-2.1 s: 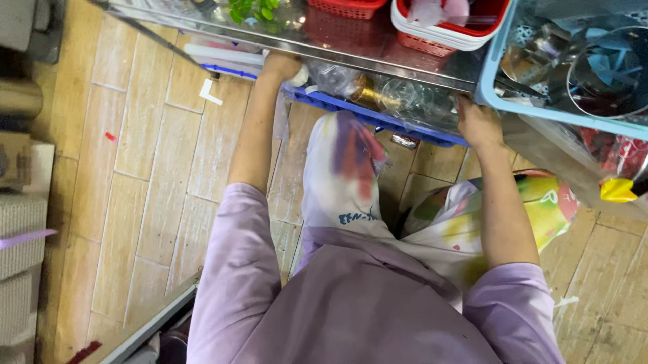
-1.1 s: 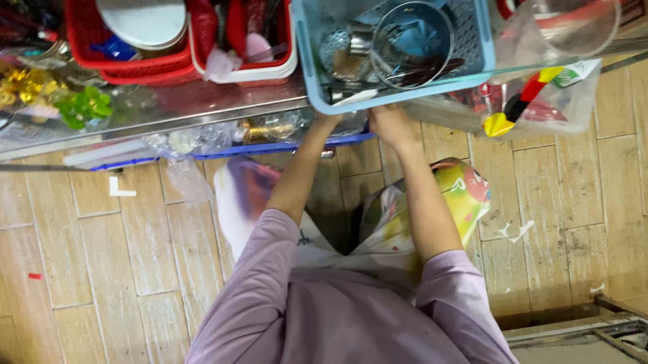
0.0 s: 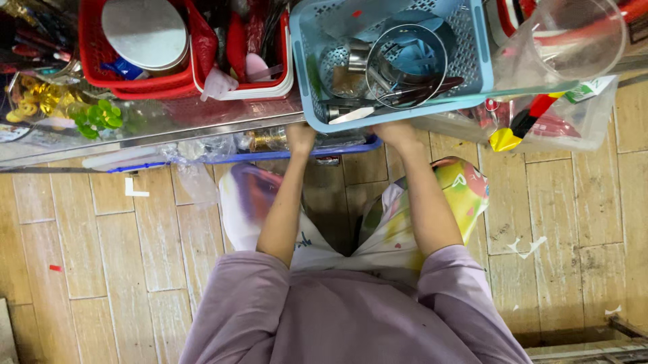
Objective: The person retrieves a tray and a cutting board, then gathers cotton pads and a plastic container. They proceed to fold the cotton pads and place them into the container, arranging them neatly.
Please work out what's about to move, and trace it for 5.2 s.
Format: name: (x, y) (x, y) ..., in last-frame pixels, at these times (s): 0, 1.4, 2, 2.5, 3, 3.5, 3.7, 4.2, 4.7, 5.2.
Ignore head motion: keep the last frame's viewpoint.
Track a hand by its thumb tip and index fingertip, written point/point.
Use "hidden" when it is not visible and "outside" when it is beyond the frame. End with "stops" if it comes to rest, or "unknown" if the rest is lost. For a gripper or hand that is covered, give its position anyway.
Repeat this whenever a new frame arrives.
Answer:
clear plastic cup: hidden (326, 160) hidden hidden hidden (372, 166) (373, 204) (350, 311) hidden hidden
stack of white paper cupcake liners: hidden (325, 172) (312, 193) (334, 172) (357, 135) hidden hidden hidden hidden hidden
left hand: (319, 113)/(314, 111) (310, 182)/(309, 176) (322, 204)/(302, 182) (339, 186)/(328, 159) (359, 152)/(353, 122) (363, 124)/(372, 95) (364, 149)/(351, 132) (324, 193)/(382, 184) unknown
right hand: (361, 124)/(362, 116) (344, 152)/(325, 150) (356, 132)/(354, 127) (349, 101)/(344, 98) (331, 100)/(327, 99) (379, 158)/(381, 157) (389, 217)/(390, 216) outside unknown

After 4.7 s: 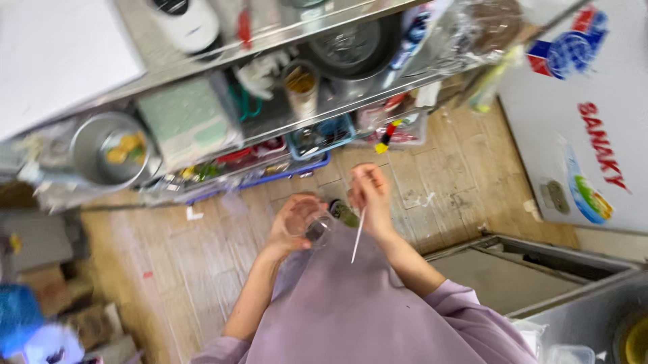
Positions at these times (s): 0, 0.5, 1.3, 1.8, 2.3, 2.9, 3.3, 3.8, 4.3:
clear plastic cup: (310, 222) (344, 271) (515, 186) (557, 198) (627, 161) (554, 202) (547, 179) (570, 175) (628, 171)
thin white stick: (358, 235) (358, 236) (615, 215) (605, 321) hidden hidden hidden hidden hidden
left hand: (310, 247)/(314, 194) (347, 271)/(359, 251) (496, 204)/(508, 176) (533, 210)/(547, 196) (592, 168)/(608, 166) (528, 201)/(542, 208) (524, 184)/(535, 183) (542, 174)/(553, 178) (585, 170)/(611, 178)
right hand: (357, 174)/(352, 176) (372, 183)/(359, 187) (570, 214)/(573, 205) (572, 327)/(574, 330) (506, 247)/(509, 249) (489, 281)/(485, 288) (504, 291)/(499, 295) (509, 270)/(505, 271) (542, 215)/(518, 215)

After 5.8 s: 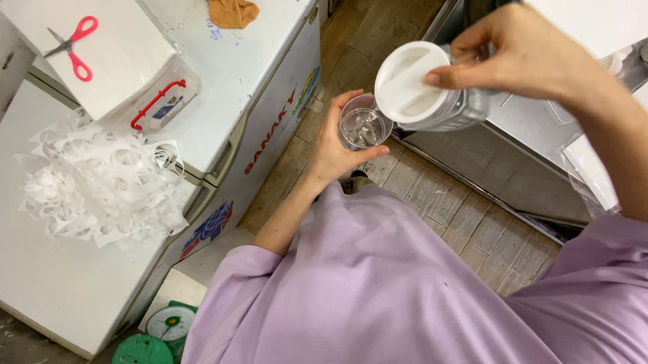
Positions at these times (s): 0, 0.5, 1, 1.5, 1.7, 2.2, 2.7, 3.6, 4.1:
clear plastic cup: (364, 123) (399, 64) outside outside stops
clear pitcher with white lid: (430, 89) (436, 145) (463, 197) (437, 207) (411, 196) (389, 177) (364, 188) hidden hidden
left hand: (386, 151)/(359, 93) (408, 109)/(395, 33) outside (504, 107)/(572, 73) (440, 211)/(494, 224) (412, 208)/(453, 217) (367, 175)/(406, 164) (415, 79)/(426, 75) (417, 76)/(429, 73)
right hand: (436, 80)/(468, 83) (476, 138)/(466, 162) (478, 207)/(461, 217) (437, 245)/(412, 223) (412, 225)/(392, 200) (390, 210)/(369, 183) (350, 196)/(345, 201) (423, 100)/(423, 100) (434, 88)/(434, 88)

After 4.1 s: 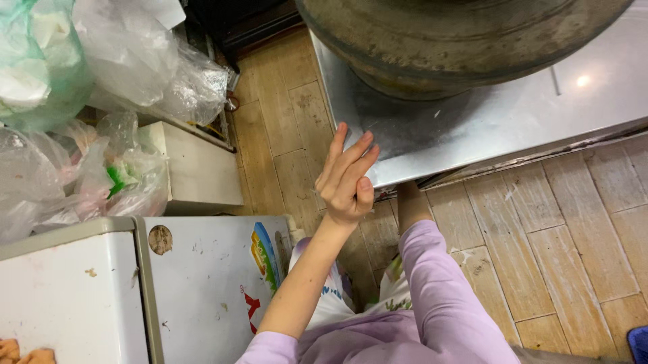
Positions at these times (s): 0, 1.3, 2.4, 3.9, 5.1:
thin white stick: (555, 80) hidden outside outside outside
left hand: (363, 171)/(374, 146) (373, 215)/(369, 183) (577, 194)/(552, 161) outside (399, 67)/outside
right hand: (389, 125)/(388, 123) (486, 92)/(500, 76) (585, 101)/(567, 63) outside (448, 3)/outside

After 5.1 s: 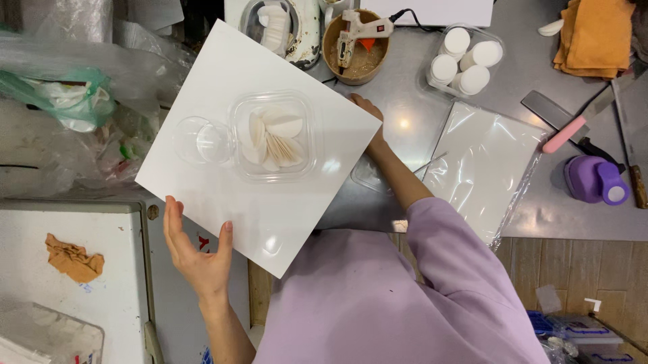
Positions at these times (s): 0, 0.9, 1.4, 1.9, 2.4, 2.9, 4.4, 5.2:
clear plastic cup: (205, 142) (205, 142) (205, 142) (205, 142) (211, 146) (206, 165) (209, 154) (203, 182)
thin white stick: (427, 164) (427, 164) (427, 164) (427, 164) (427, 164) (427, 164) (427, 164) (442, 150)
white square board: (259, 148) (264, 146) (279, 150) (281, 146) (275, 158) (275, 148) (266, 147) (257, 146)
rectangular clear container of white pads: (273, 27) (273, 27) (277, 19) outside (225, 66) (175, 90) stops
left hand: (230, 221)/(173, 201) (204, 204)/(163, 186) (209, 248)/(172, 239) (227, 202)/(182, 179) (260, 154)/(188, 104) (253, 173)/(189, 128) (249, 172)/(181, 121) (182, 228)/(114, 189)
right hand: (340, 115)/(346, 98) (409, 97)/(427, 72) (299, 41)/(293, 30) outside (266, 90)/(266, 71) (268, 339)/(260, 337) (317, 158)/(319, 144) (435, 153)/(446, 141)

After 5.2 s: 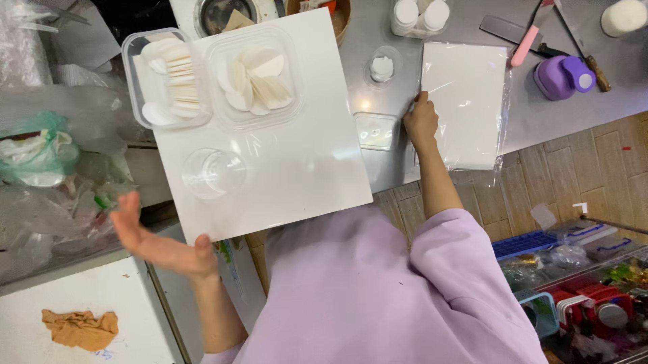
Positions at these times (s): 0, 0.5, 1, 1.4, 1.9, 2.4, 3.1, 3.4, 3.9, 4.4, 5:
thin white stick: (418, 101) (442, 39) (404, 16) (410, 11) outside (342, 119) (391, 119) (404, 126) (404, 130) (403, 127) (400, 122)
stack of round white pads: hidden hidden hidden hidden (405, 5) (326, 140) (324, 133) (323, 130) (323, 139) (315, 136) (315, 136)
round white pad: hidden hidden hidden hidden hidden hidden hidden hidden hidden (373, 147) (380, 183)
left hand: (208, 231)/(122, 212) (340, 231)/(319, 220) (354, 220)/(333, 208) (357, 219)/(336, 206) (358, 199)/(338, 181) (346, 183)/(324, 170) (335, 141)/(316, 102) (338, 146)/(307, 105) (342, 146)/(312, 119) (369, 160)/(353, 156) (390, 192)/(374, 198)
right hand: (413, 106)/(419, 92) (427, 13)/(431, 11) (387, 33)/(405, 9) (386, 31)/(407, 3) (401, 5)/outside (327, 140)/(340, 114) (354, 97)/(354, 102) (395, 123)/(399, 117) (407, 116)/(407, 108) (381, 141)/(382, 135) (404, 178)/(378, 167)

